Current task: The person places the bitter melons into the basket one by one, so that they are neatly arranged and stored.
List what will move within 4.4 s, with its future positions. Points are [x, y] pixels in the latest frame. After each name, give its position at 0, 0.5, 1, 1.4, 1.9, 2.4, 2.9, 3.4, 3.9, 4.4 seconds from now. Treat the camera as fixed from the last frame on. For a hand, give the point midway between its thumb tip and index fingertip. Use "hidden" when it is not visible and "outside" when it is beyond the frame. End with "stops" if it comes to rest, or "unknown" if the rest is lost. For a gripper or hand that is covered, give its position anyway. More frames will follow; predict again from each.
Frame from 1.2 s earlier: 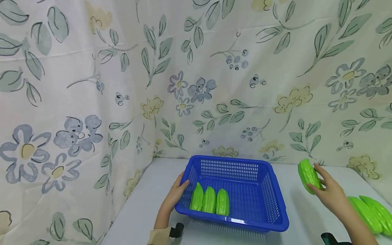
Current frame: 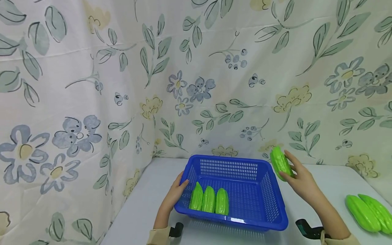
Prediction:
green bitter melon: [281, 163] [277, 162] [274, 162] [269, 160] [260, 158] [250, 160] [243, 161] [238, 165] [235, 170] [233, 175]
right hand: [284, 163] [281, 162] [277, 160] [272, 158] [262, 157] [251, 158] [245, 160] [239, 165] [235, 168] [232, 173]

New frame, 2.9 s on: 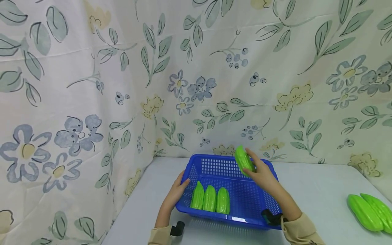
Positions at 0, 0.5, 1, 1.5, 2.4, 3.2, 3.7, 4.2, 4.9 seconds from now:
green bitter melon: [244, 161] [239, 164] [236, 169] [234, 174] [236, 184] [237, 191] [238, 196] [238, 196] [236, 202]
right hand: [246, 159] [240, 164] [236, 167] [233, 172] [232, 182] [233, 191] [234, 197] [234, 195] [232, 190]

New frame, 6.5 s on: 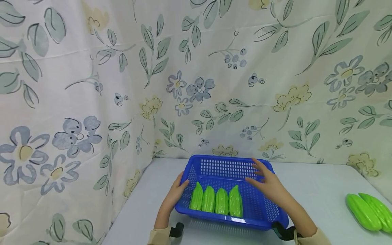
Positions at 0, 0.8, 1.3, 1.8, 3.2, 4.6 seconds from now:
right hand: [250, 169] [279, 167] [289, 165] [304, 170] [350, 184] [366, 196]

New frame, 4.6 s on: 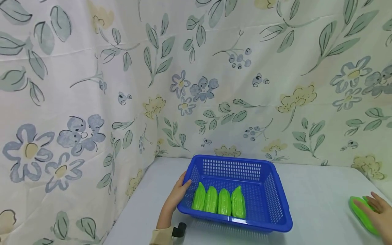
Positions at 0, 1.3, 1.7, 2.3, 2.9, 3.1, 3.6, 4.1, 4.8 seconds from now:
green bitter melon: [366, 215] [344, 209] [336, 202] [325, 190] [312, 182] [307, 180] [296, 173] [284, 168] [275, 163]
right hand: [372, 200] [349, 204] unknown

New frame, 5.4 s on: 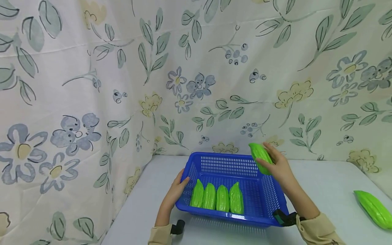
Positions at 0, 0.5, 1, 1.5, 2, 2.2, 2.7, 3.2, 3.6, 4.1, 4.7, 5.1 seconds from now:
green bitter melon: [262, 159] [255, 159] [252, 161] [250, 164] [249, 170] [250, 174] [252, 184] [252, 186] [252, 189] [252, 203] stops
right hand: [262, 150] [255, 151] [251, 153] [248, 157] [246, 164] [245, 167] [246, 175] [247, 178] [247, 180] [247, 181] [250, 184] [250, 191]

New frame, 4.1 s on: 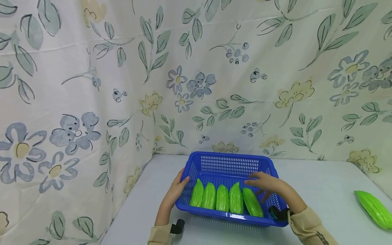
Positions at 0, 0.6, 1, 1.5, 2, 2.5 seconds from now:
right hand: [247, 181] [250, 184] [250, 191] [250, 192] [265, 171] [293, 173]

